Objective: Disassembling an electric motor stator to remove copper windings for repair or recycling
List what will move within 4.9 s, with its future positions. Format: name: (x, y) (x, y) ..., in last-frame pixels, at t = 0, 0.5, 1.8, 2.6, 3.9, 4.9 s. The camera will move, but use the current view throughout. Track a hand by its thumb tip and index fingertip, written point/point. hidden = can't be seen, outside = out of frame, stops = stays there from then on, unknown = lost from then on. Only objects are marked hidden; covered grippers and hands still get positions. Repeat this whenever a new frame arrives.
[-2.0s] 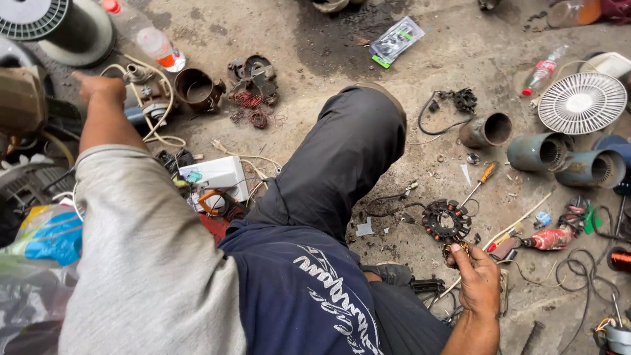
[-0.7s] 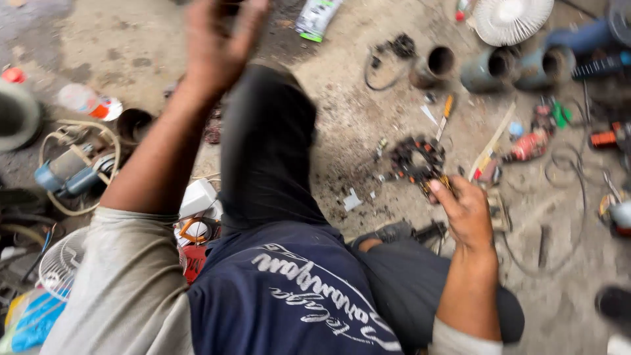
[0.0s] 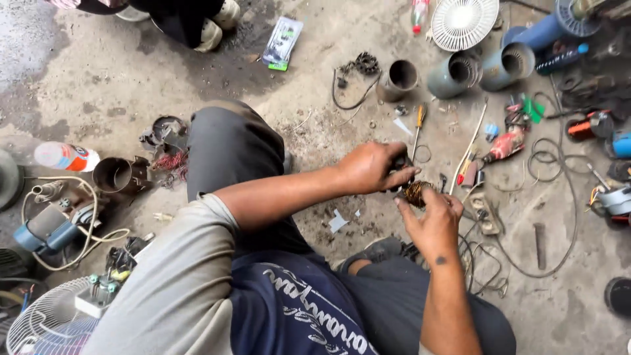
black toothed motor stator: (396, 172) (394, 187) (389, 173) (385, 162) (388, 166) (379, 154)
bundle of copper wire: (419, 193) (436, 191) (413, 207) (430, 205) (409, 202) (413, 212)
left hand: (412, 169)/(400, 163) (411, 172)/(399, 171) (408, 167)/(391, 164) (403, 143)/(388, 151) (408, 152)/(391, 157) (399, 140)/(382, 142)
right hand: (401, 199)/(418, 205) (416, 191)/(435, 193) (405, 209)/(415, 212) (419, 212)/(428, 217) (412, 200)/(411, 213) (429, 225)/(415, 214)

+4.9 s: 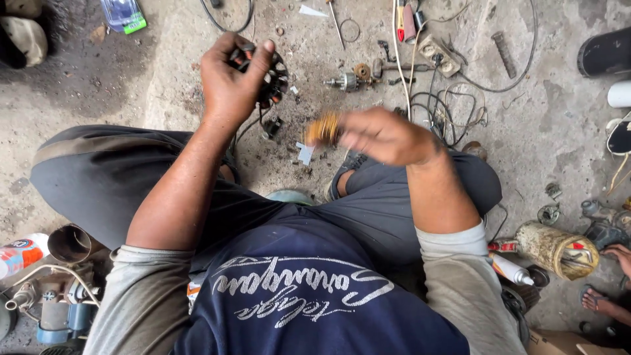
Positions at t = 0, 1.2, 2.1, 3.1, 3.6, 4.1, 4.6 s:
black toothed motor stator: (260, 77) (284, 98) (299, 107) (290, 105) (278, 90) (279, 97) (272, 81)
bundle of copper wire: (322, 130) (345, 97) (360, 51) (327, 127) (354, 59) (316, 122) (331, 56)
left hand: (270, 46)/(254, 61) (298, 78)/(286, 82) (305, 93)/(297, 86) (301, 74)/(292, 85) (275, 62)/(284, 70) (288, 60)/(281, 79) (268, 44)/(271, 62)
right hand: (346, 135)/(326, 131) (347, 93)/(362, 106) (377, 48)/(351, 46) (337, 127)/(338, 136) (371, 65)/(355, 47) (334, 128)/(319, 124) (332, 82)/(329, 60)

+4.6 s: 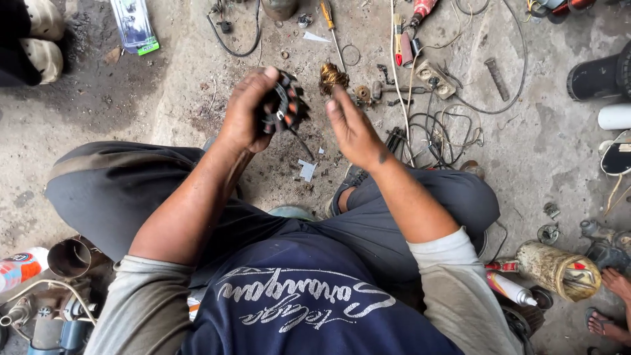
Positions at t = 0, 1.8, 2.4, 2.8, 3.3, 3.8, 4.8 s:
black toothed motor stator: (279, 102) (250, 114) (247, 116) (247, 113) (271, 104) (290, 109) (291, 113)
bundle of copper wire: (333, 79) (324, 100) (327, 184) (312, 87) (340, 94) (349, 152) (361, 99)
left hand: (276, 69)/(278, 85) (251, 85)/(263, 84) (250, 94)/(262, 93) (243, 89)/(253, 91) (269, 72)/(268, 73) (298, 85)/(287, 92) (283, 76)/(299, 92)
right hand: (334, 103)/(331, 83) (326, 126)/(311, 114) (332, 186)/(332, 194) (298, 122)/(306, 104) (356, 107)/(339, 98) (367, 153)/(348, 159) (370, 89)/(357, 114)

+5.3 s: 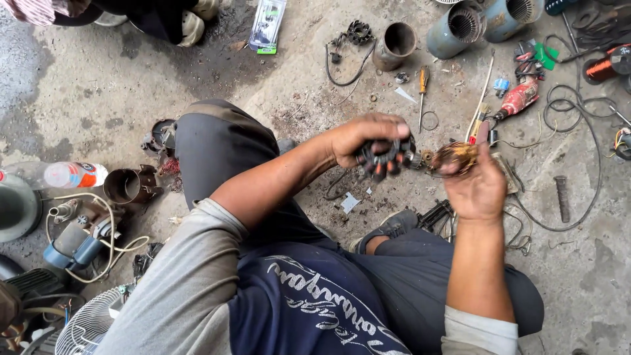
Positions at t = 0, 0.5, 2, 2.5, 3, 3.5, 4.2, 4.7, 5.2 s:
black toothed motor stator: (385, 153) (392, 136) (388, 141) (392, 128) (388, 146) (393, 155) (386, 150) (395, 148) (414, 156)
bundle of copper wire: (456, 159) (401, 180) (399, 192) (437, 135) (439, 138) (483, 143) (395, 185) (441, 137) (480, 148)
left hand: (403, 133)/(399, 145) (409, 118)/(398, 127) (409, 121)/(393, 129) (399, 93)/(389, 111) (406, 120)/(402, 130) (415, 138)/(402, 144) (410, 139)/(400, 146) (413, 120)/(412, 126) (433, 136)/(437, 150)
right hand: (487, 146)/(479, 114) (407, 187)/(413, 200) (414, 199)/(401, 196) (415, 159)/(425, 140) (446, 154)/(432, 154) (503, 147)/(493, 141) (409, 192)/(398, 194) (448, 147)/(454, 128) (491, 153)/(485, 145)

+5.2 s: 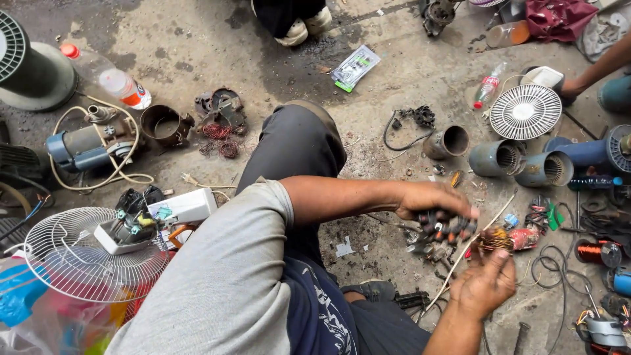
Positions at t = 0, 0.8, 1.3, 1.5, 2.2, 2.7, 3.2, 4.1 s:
black toothed motor stator: (444, 222) (432, 215) (434, 202) (428, 209) (437, 207) (417, 185) (426, 209) (433, 203)
bundle of copper wire: (495, 242) (477, 280) (433, 238) (484, 224) (489, 244) (469, 235) (415, 259) (469, 229)
left hand: (472, 213)/(464, 226) (456, 218)/(441, 217) (461, 195)/(448, 201) (452, 209)/(440, 206) (455, 190)/(446, 197) (433, 164)/(424, 170) (448, 205)/(434, 203) (453, 190)/(439, 189)
right hand: (504, 250)/(500, 241) (492, 296)/(482, 283) (433, 253)/(437, 241) (450, 238)/(466, 231) (486, 251)/(487, 240) (475, 242)/(473, 231) (416, 276)/(413, 267) (452, 239)/(458, 227)

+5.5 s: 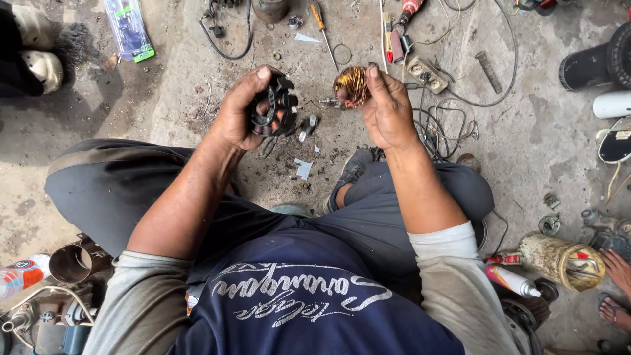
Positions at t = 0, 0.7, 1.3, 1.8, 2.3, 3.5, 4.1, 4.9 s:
black toothed motor stator: (273, 106) (285, 105) (289, 103) (285, 108) (279, 104) (266, 103) (281, 103) (257, 98)
bundle of copper wire: (352, 87) (312, 118) (331, 60) (319, 62) (336, 58) (425, 132) (439, 104) (334, 108)
left hand: (268, 75)/(271, 90) (282, 74)/(279, 91) (292, 83)/(292, 76) (294, 99)/(294, 106) (278, 82)/(282, 86) (245, 65)/(268, 82) (271, 69)/(276, 85) (236, 57)/(257, 81)
right hand: (374, 74)/(358, 75) (318, 138)/(331, 141) (312, 106)/(321, 76) (321, 106)/(313, 81) (329, 101)/(327, 78) (466, 123)/(443, 127) (472, 112)/(462, 92) (354, 122)/(342, 109)

